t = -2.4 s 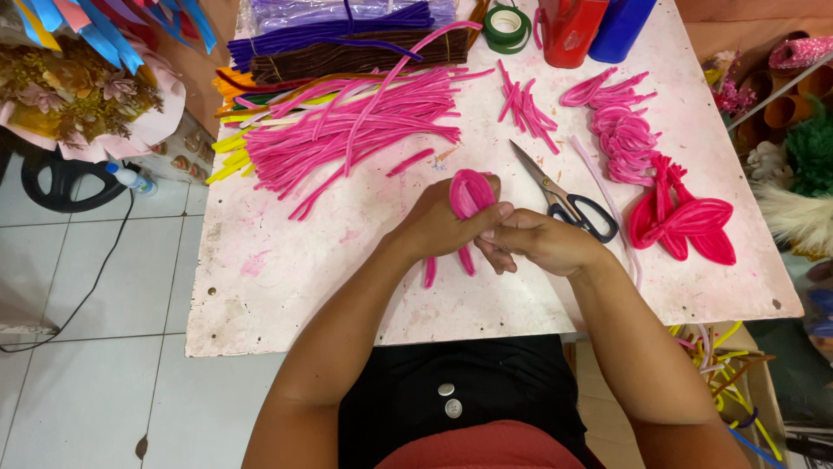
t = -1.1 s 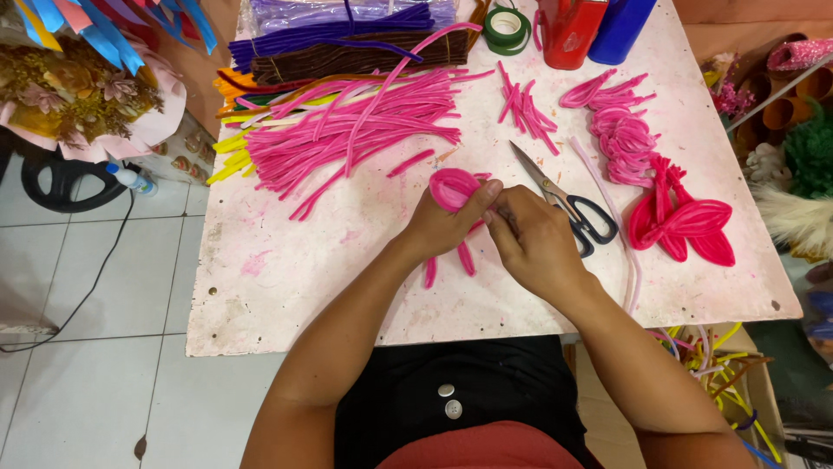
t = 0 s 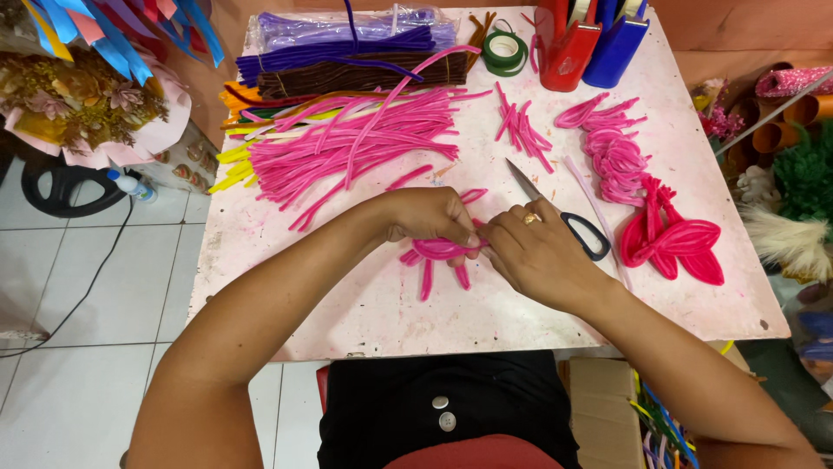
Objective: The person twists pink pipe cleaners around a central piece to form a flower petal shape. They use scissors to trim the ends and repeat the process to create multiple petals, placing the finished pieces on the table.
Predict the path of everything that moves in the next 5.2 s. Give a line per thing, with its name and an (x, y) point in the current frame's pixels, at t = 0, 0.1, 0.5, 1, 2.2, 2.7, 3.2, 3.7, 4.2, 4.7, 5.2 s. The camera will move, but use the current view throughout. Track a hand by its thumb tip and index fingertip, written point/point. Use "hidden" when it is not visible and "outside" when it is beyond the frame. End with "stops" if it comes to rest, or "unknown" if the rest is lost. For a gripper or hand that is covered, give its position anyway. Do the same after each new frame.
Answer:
pink pipe cleaner petal: (442, 248) (442, 249) (461, 216) (455, 208) (446, 215) (433, 251) (438, 256) (434, 270) (435, 269) (437, 267) (444, 247)
left hand: (471, 242)/(477, 252) (475, 248)/(477, 258) (459, 215)/(462, 204) (440, 189)/(436, 189) (461, 205)/(458, 195) (459, 237)/(464, 256) (456, 237)/(462, 256) (464, 255)/(470, 268) (454, 257)/(461, 261) (469, 250)/(476, 272) (459, 245)/(462, 256)
right hand: (482, 244)/(490, 243) (483, 245)/(495, 248) (487, 228)/(497, 227) (476, 224)/(482, 227) (468, 228)/(470, 229) (472, 231)/(469, 230) (469, 254)/(484, 253) (469, 252)/(481, 251) (475, 244)/(491, 256) (475, 248)/(482, 252) (464, 246)/(478, 247)

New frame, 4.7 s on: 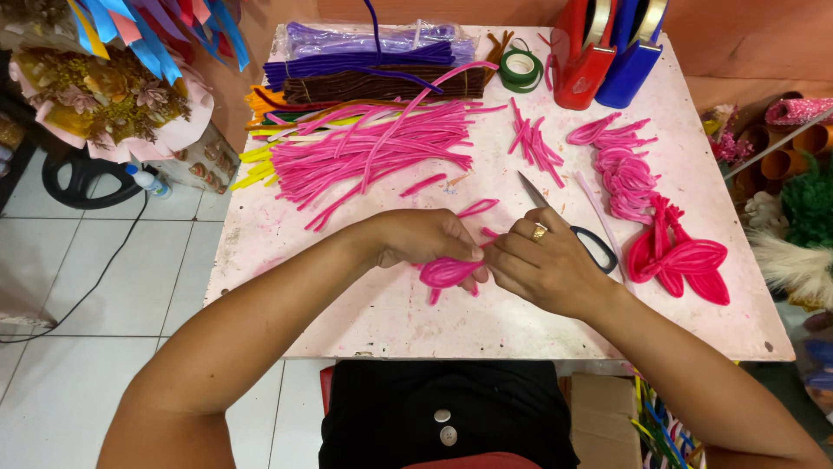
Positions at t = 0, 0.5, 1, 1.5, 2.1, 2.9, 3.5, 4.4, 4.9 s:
pink pipe cleaner petal: (448, 272) (455, 253) (462, 234) (469, 216) (474, 231) (481, 250) (462, 220) (478, 202) (478, 203)
left hand: (480, 257)/(485, 278) (469, 252)/(471, 263) (462, 255)/(466, 260) (483, 213)/(489, 215) (466, 247)/(466, 248) (471, 252)/(468, 254) (477, 225)/(479, 213) (488, 195)/(481, 188) (499, 195)/(489, 197)
right hand: (487, 255)/(493, 259) (475, 253)/(488, 254) (481, 243)/(485, 241) (489, 213)/(492, 217) (481, 237)/(479, 234) (490, 248)/(480, 256) (495, 235)/(488, 252) (496, 212)/(484, 228) (495, 214)/(489, 230)

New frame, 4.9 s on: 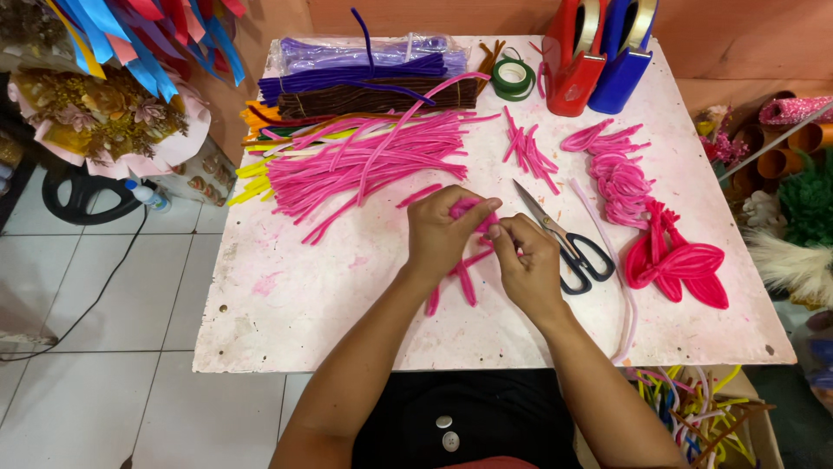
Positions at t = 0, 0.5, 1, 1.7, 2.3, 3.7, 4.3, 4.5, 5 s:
left hand: (496, 204)/(487, 206) (475, 190)/(460, 203) (481, 219)/(479, 201) (476, 216)/(478, 207) (480, 208)/(465, 211) (492, 216)/(485, 210) (490, 216)/(477, 242) (484, 208)/(456, 229) (484, 205)/(459, 230)
right hand: (493, 223)/(487, 239) (486, 232)/(485, 242) (505, 219)/(492, 237) (493, 215)/(487, 232) (490, 225)/(482, 247) (497, 236)/(491, 254) (494, 237)/(485, 253) (492, 231)/(485, 250) (500, 250)/(487, 244)

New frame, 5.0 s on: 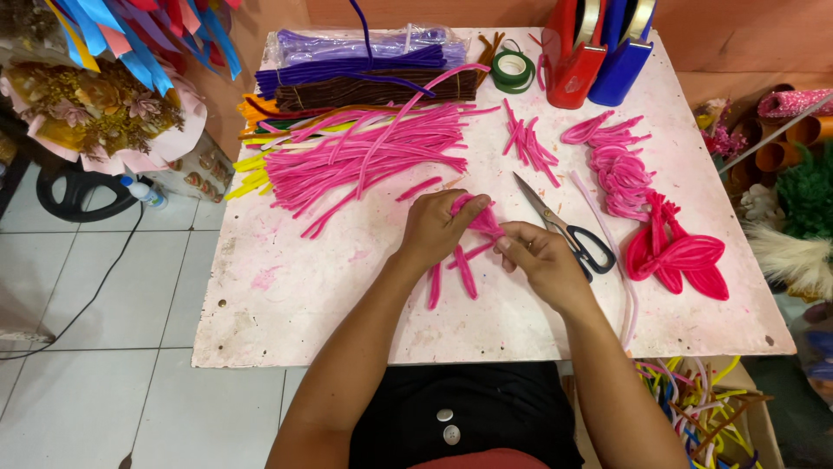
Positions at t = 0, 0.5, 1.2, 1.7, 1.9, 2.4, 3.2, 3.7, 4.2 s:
pink pipe cleaner petal: (478, 215) (479, 216) (481, 218) (486, 214) (488, 212) (493, 208) (470, 208) (468, 215) (469, 218)
left hand: (487, 196)/(461, 222) (503, 219)/(497, 245) (465, 195)/(459, 231) (476, 202)/(477, 203) (478, 201)/(479, 202) (476, 198)/(483, 183) (493, 202)/(487, 235) (497, 222)/(484, 248) (500, 229)/(484, 251)
right hand: (503, 243)/(489, 236) (504, 233)/(502, 251) (501, 234)/(496, 249) (507, 226)/(504, 242) (508, 223)/(507, 238) (520, 218)/(509, 237) (499, 231)/(497, 226) (496, 245)/(493, 254) (501, 244)/(494, 251)

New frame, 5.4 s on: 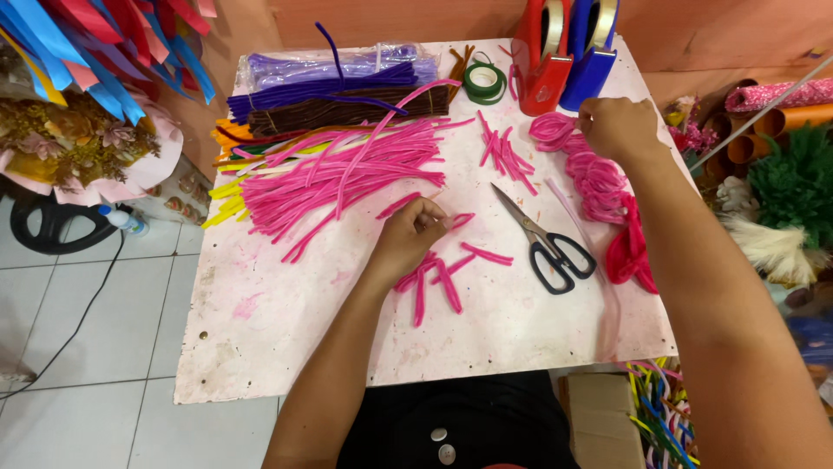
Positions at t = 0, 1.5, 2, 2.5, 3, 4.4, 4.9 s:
black-handled scissors: (539, 236) (539, 236) (539, 236) (539, 236) (539, 236) (543, 240) (488, 286)
long pink pipe cleaner: (372, 134) (367, 137) (407, 155) (471, 202) (362, 168) (395, 203) (408, 201)
small pink pipe cleaner loop: (457, 221) (433, 236) (453, 224) stops
left hand: (447, 226)/(443, 219) (379, 200)/(368, 179) (397, 210)/(400, 205) (419, 264)/(425, 253) (439, 203)/(439, 198) (427, 197)/(423, 190) (426, 196)/(421, 194)
right hand: (584, 117)/(584, 123) (453, 257)/(438, 230) (565, 137)/(570, 88) (439, 192)/(436, 145) (446, 221)/(436, 217) (544, 278)/(563, 261) (484, 330)/(480, 322)

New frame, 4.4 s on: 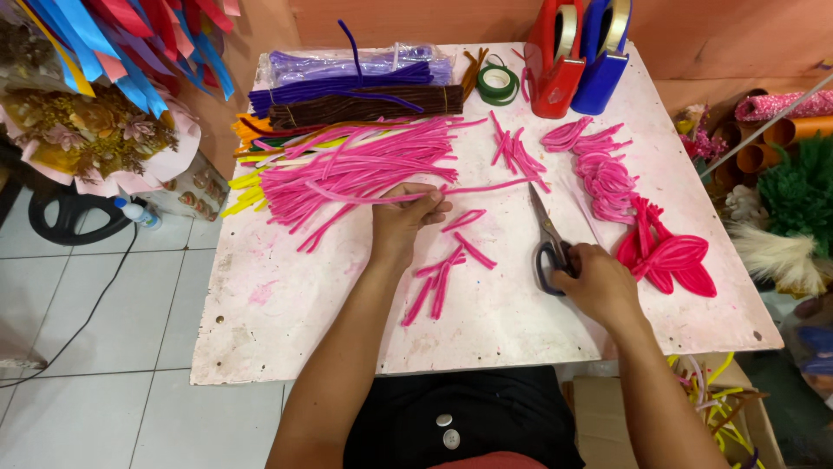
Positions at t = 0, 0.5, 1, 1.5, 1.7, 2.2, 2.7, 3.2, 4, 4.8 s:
black-handled scissors: (552, 240) (498, 281) (503, 230) (505, 229) (514, 229) (536, 229) stops
long pink pipe cleaner: (410, 197) (424, 195) (429, 201) (424, 201) (391, 198) (410, 202) (406, 182) (442, 171) (449, 171) (498, 176)
short pink pipe cleaner piece: (475, 250) (475, 250) (475, 250) (475, 250) (475, 250) (475, 250) (465, 245) (462, 225) (468, 221) (455, 220)
left hand: (439, 195)/(435, 188) (438, 193)/(433, 191) (450, 202)/(445, 195) (452, 199)/(447, 194) (446, 195)/(442, 190) (469, 230)/(466, 219) (406, 213)/(423, 197) (449, 215)/(450, 209) (455, 233)/(459, 229) (457, 213)/(465, 219)
right hand: (551, 278)/(570, 262) (493, 325)/(488, 317) (504, 236)/(483, 259) (494, 240)/(499, 261) (499, 243)/(510, 263) (531, 235)/(538, 212) (478, 254)/(478, 241) (468, 247)/(470, 242) (486, 231)/(492, 224) (557, 182)/(565, 172)

